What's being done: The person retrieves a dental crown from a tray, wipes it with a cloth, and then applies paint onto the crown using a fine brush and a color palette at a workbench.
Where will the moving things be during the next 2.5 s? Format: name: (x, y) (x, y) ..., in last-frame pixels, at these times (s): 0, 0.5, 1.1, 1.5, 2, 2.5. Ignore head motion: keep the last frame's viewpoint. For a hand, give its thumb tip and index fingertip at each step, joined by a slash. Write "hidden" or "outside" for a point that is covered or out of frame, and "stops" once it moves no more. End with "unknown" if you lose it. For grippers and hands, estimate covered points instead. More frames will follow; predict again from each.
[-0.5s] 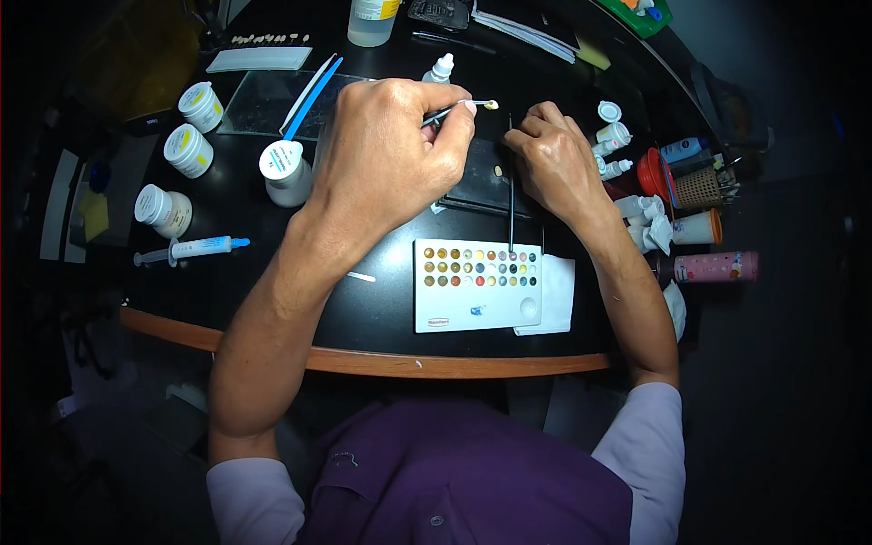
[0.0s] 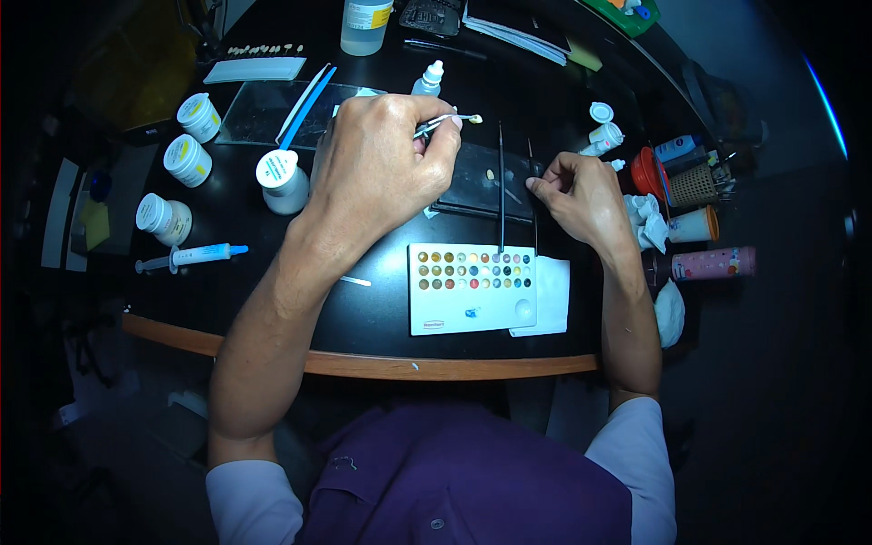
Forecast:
fine black paintbrush: (533, 193) (559, 202) (597, 308) (589, 298) (602, 300) (598, 290)
metal tweezers with dental crown: (444, 120) (446, 131) (449, 143) (449, 142) (450, 142) (442, 125)
left hand: (444, 124)/(441, 115) (447, 137)/(440, 127) (457, 146)/(451, 135) (451, 146)/(446, 135) (454, 147)/(450, 135) (443, 131)/(437, 122)
right hand: (539, 181)/(551, 190) (559, 189)/(564, 201) (580, 305)/(587, 286) (565, 288)/(569, 277) (586, 289)/(586, 286) (593, 288)/(591, 275)

